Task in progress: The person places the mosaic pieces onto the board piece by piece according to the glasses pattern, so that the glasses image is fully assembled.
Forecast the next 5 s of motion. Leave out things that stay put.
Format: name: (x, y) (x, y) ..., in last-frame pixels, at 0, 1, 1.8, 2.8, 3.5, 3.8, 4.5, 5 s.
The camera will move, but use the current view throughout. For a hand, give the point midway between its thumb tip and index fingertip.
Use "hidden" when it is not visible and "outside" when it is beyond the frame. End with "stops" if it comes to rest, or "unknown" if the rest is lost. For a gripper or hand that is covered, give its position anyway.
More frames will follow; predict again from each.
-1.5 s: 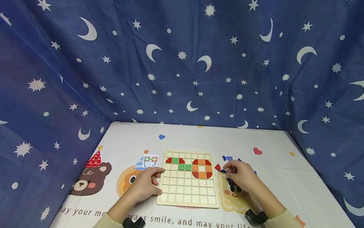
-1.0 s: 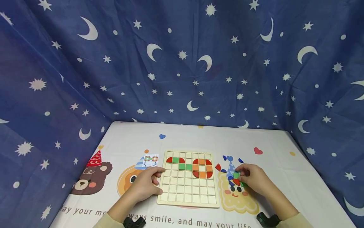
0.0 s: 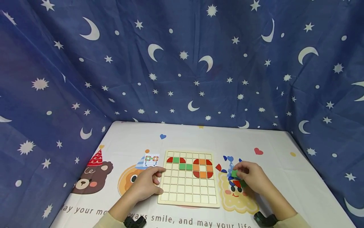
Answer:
green square tile: (234, 174) (186, 167) (169, 165) stops
right hand: (234, 172) (187, 165) (170, 163) (170, 166) (193, 167) (208, 171) (236, 181) (238, 184)

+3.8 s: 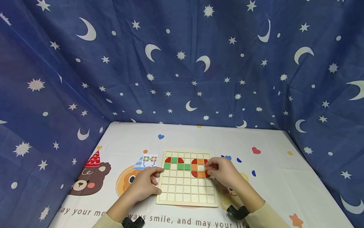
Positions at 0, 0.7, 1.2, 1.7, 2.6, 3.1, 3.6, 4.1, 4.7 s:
red quarter-circle tile: (235, 182) (235, 182) (235, 183) (227, 178) (186, 173) (169, 173) stops
right hand: (206, 170) (234, 180) (236, 184) (228, 179) (187, 172) (170, 173) stops

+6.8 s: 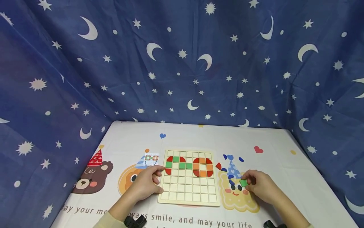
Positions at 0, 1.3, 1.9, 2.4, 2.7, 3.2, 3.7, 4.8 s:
green square tile: (243, 183) (189, 172) (176, 170) stops
right hand: (243, 184) (189, 174) (175, 172) (175, 173) (175, 173) (179, 171) (204, 168) (220, 166)

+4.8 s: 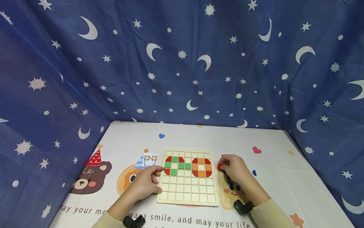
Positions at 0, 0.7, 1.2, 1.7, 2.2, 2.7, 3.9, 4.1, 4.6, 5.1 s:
red quarter-circle tile: (220, 167) (195, 169) (181, 172) stops
right hand: (219, 166) (196, 167) (182, 170) (180, 172) (180, 172) (180, 173) (217, 172) (225, 173) (232, 179) (224, 178)

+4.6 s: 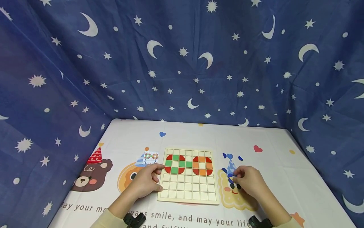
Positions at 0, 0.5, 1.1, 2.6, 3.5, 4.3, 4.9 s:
blue semicircle tile: (230, 175) (228, 176) (229, 177) (232, 178) (226, 179) (181, 177) (168, 177)
right hand: (233, 178) (224, 177) (227, 178) (228, 178) (224, 181) (180, 179) (167, 179)

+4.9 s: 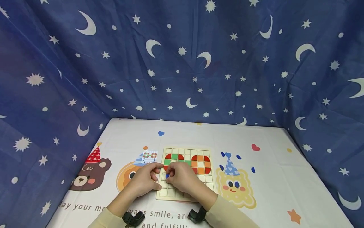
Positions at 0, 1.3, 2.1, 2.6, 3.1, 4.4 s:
blue semicircle tile: (230, 184) (230, 184) (230, 184) (230, 184) (236, 185) (170, 183)
right hand: (166, 178) (179, 176) (226, 174) (238, 181) (234, 187) (169, 184)

